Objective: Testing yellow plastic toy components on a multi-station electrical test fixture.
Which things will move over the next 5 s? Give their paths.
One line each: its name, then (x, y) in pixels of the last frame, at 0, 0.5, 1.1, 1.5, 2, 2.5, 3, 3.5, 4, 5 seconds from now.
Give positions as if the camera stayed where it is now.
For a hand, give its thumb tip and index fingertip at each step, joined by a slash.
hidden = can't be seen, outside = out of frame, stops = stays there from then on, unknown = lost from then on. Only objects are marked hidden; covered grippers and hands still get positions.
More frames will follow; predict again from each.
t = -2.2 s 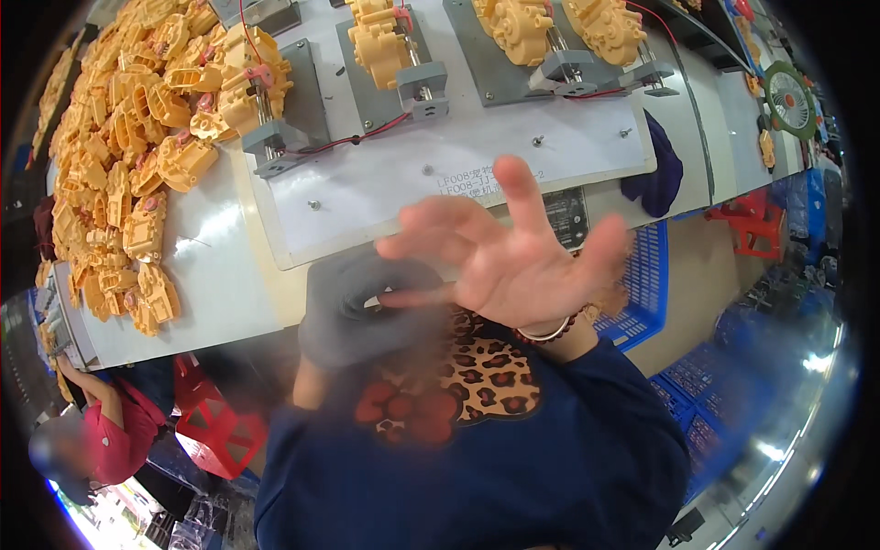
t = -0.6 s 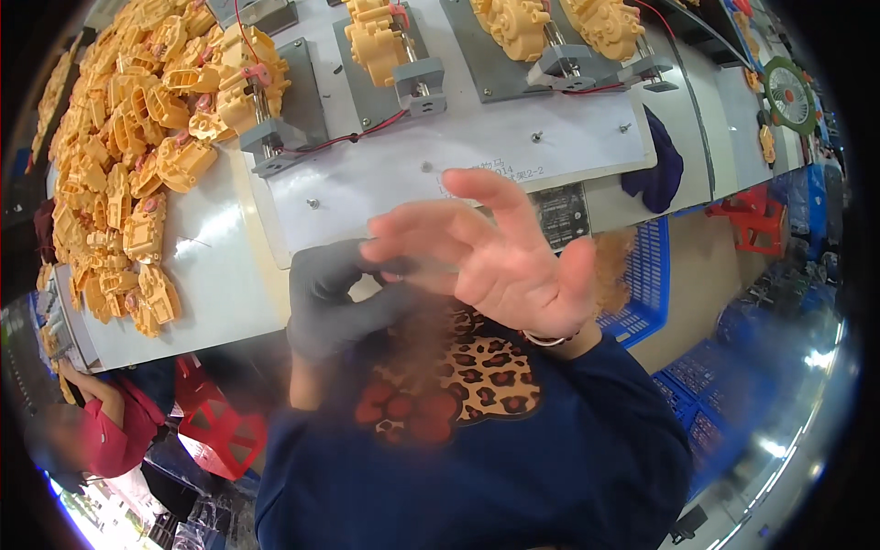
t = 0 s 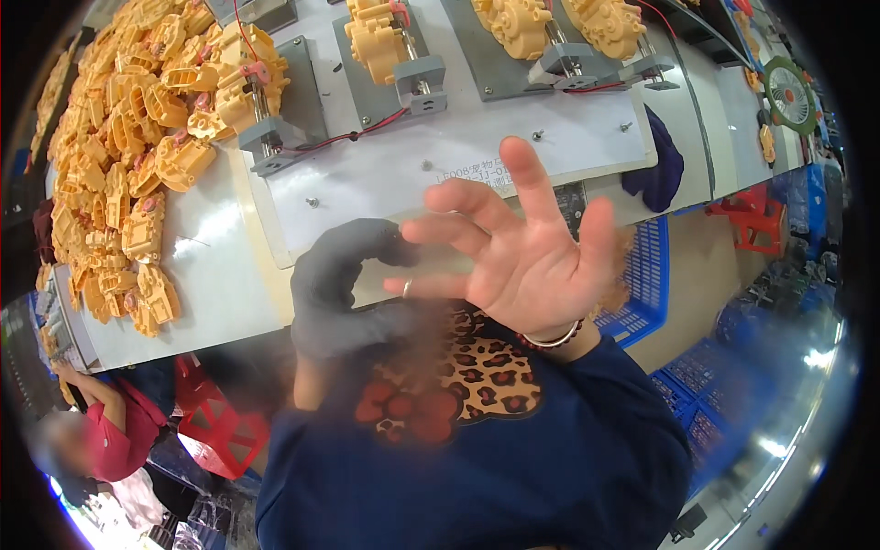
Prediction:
small silver ring: (407, 287) (422, 297) (410, 272) (417, 265) (415, 267) (419, 267) (416, 266) (403, 264) (400, 261) (435, 282)
left hand: (412, 307)/(389, 243) (418, 317)/(417, 277) (410, 280)/(401, 250) (411, 269)/(402, 245) (411, 270)/(402, 246) (416, 276)/(401, 247) (416, 280)/(404, 247) (412, 278)/(395, 246) (409, 280)/(395, 244) (433, 295)/(424, 260)
right hand: (611, 194)/(497, 125) (617, 199)/(503, 130) (443, 292)/(433, 270) (432, 270)/(432, 259) (442, 264)/(440, 252) (434, 273)/(434, 261) (447, 274)/(445, 266) (602, 230)/(594, 242) (629, 243)/(624, 243) (612, 222)/(558, 266)

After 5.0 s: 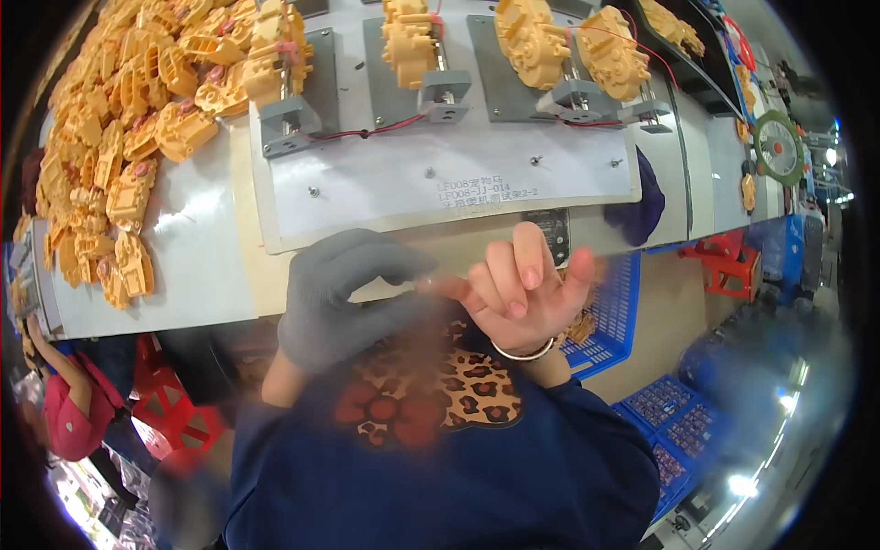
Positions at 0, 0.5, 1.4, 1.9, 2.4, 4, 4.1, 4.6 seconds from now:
small silver ring: (425, 285) (456, 296) (466, 294) (477, 298) (472, 295) (439, 303) (435, 301) (426, 298)
left hand: (421, 298)/(417, 262) (443, 318)/(446, 277) (448, 308)/(453, 279) (460, 310)/(466, 288) (461, 317)/(462, 289) (430, 313)/(423, 285) (429, 318)/(425, 292) (421, 307)/(420, 283)
right hand: (598, 245)/(545, 280) (606, 230)/(571, 270) (633, 275)/(611, 258) (641, 287)/(629, 258) (639, 291)/(618, 259) (607, 296)/(535, 276) (606, 287)/(530, 271) (606, 295)/(518, 277)

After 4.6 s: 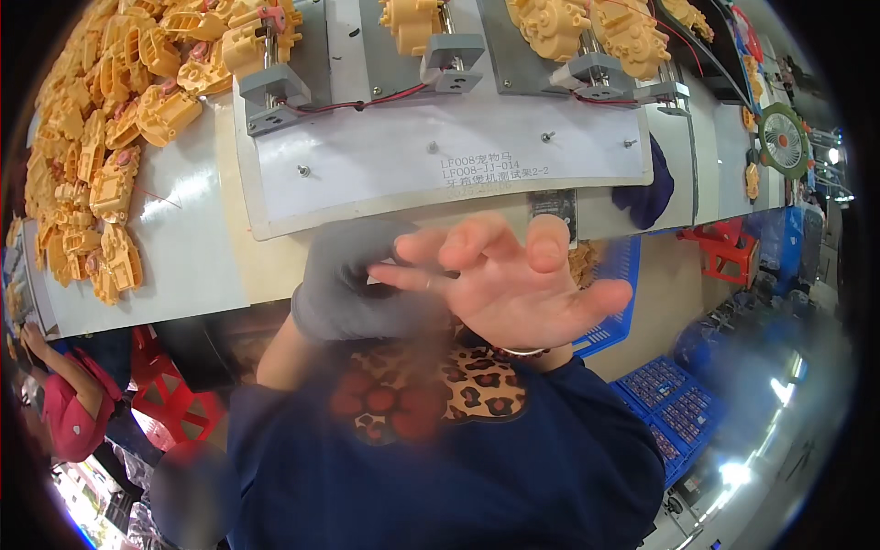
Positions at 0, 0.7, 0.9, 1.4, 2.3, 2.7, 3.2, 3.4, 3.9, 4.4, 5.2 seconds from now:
small silver ring: (429, 283) (419, 293) (410, 299) hidden hidden hidden hidden hidden hidden hidden (324, 280)
left hand: (425, 292)/(423, 267) (420, 306)/(420, 268) (412, 310)/(410, 283) (399, 277)/(385, 267) (414, 276)/(409, 248) (416, 284)/(413, 254) (406, 290)/(397, 256) (384, 299)/(390, 267) (387, 272)/(388, 246) (405, 300)/(403, 266) (321, 297)/(323, 268)
right hand: (630, 289)/(544, 271) (625, 291)/(509, 283) (613, 292)/(506, 288) (584, 245)/(467, 205) (597, 284)/(456, 236) (592, 304)/(465, 258) (577, 333)/(418, 322) (549, 348)/(370, 321) (583, 338)/(447, 331) (596, 336)/(431, 308) (409, 379)/(423, 355)

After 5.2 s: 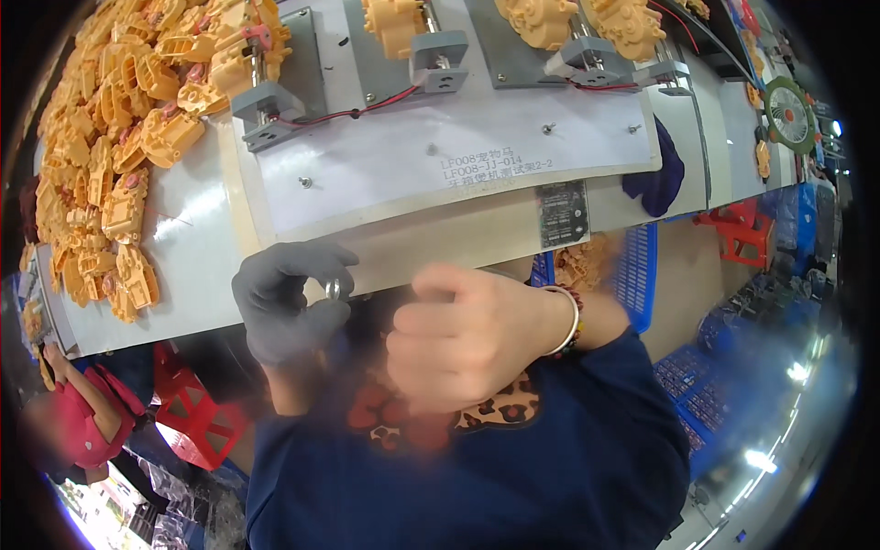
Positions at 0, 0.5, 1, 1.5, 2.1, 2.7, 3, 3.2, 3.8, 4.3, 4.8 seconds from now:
small silver ring: (333, 290) (265, 311) (244, 358) hidden hidden hidden hidden hidden hidden hidden hidden
left hand: (331, 306)/(330, 278) (272, 328)/(261, 301) (254, 366)/(233, 345) (262, 450)/(243, 426) (325, 443)/(315, 433) (318, 434)/(309, 457) (318, 436)/(313, 458) (317, 444)/(314, 463) (308, 419)/(284, 424) (293, 425)/(299, 427) (282, 442)/(292, 432)
right hand: (422, 383)/(434, 360) (394, 361)/(401, 348) (354, 389)/(357, 388) (357, 420)/(348, 407) (386, 430)/(372, 408) (391, 415)/(387, 406) (396, 415)/(390, 406) (392, 417)/(385, 409) (363, 426)/(368, 416) (317, 447)/(309, 405) (333, 465)/(346, 441)

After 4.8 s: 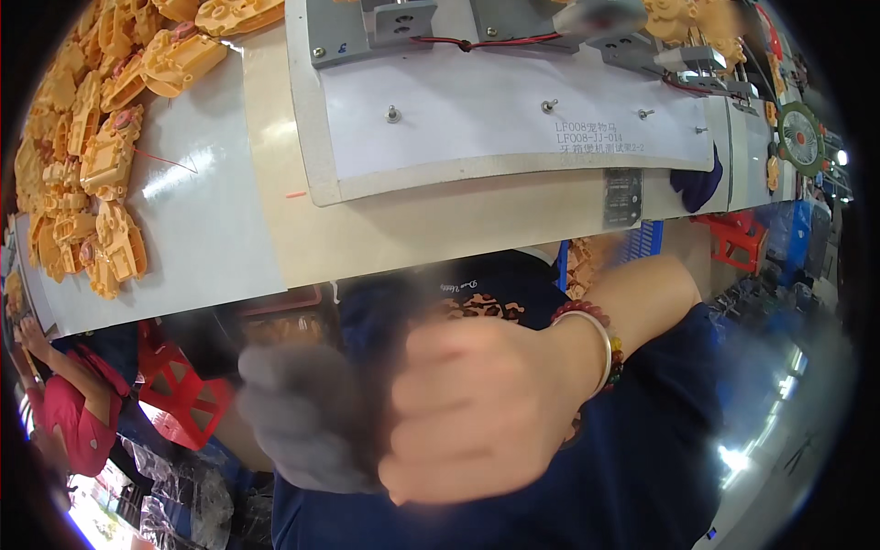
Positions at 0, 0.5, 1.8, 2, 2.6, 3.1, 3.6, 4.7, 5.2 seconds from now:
small silver ring: hidden hidden hidden hidden hidden (741, 249) hidden (709, 439) (748, 383)
left hand: (342, 461)/(353, 447) (445, 400)/(442, 379) (476, 375)/(525, 332) (476, 380)/(526, 334) (463, 322)/(496, 322) (457, 253)/(463, 242) (428, 290)/(428, 276) (442, 330)/(400, 219) (464, 336)/(471, 233)
right hand: (416, 483)/(436, 453) (458, 427)/(453, 407) (514, 377)/(508, 360) (513, 377)/(512, 363) (508, 412)/(525, 395) (740, 237)/(718, 287) (655, 40)/(681, 107) (759, 400)/(647, 412) (766, 337)/(682, 378)

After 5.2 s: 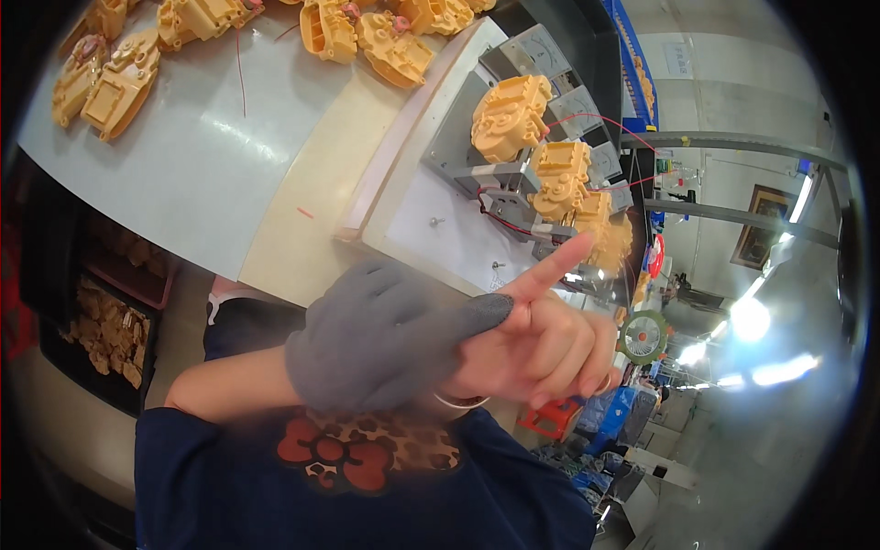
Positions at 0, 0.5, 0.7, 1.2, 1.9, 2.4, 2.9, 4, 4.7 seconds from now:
small silver ring: (604, 384) hidden hidden hidden hidden hidden hidden hidden (424, 335)
left hand: (445, 367)/(509, 305) (432, 366)/(491, 330) (435, 366)/(495, 332) (444, 381)/(488, 350) (397, 402)/(431, 393) (391, 403)/(437, 425) (373, 394)/(403, 363) (415, 377)/(420, 355) (418, 342)/(417, 328)
right hand: (608, 368)/(574, 385) (616, 295)/(596, 326) (610, 294)/(591, 320) (606, 338)/(597, 346) (421, 452)/(442, 442) (416, 424)/(426, 415) (427, 419)/(442, 415) (409, 379)/(429, 359) (600, 377)/(606, 269)

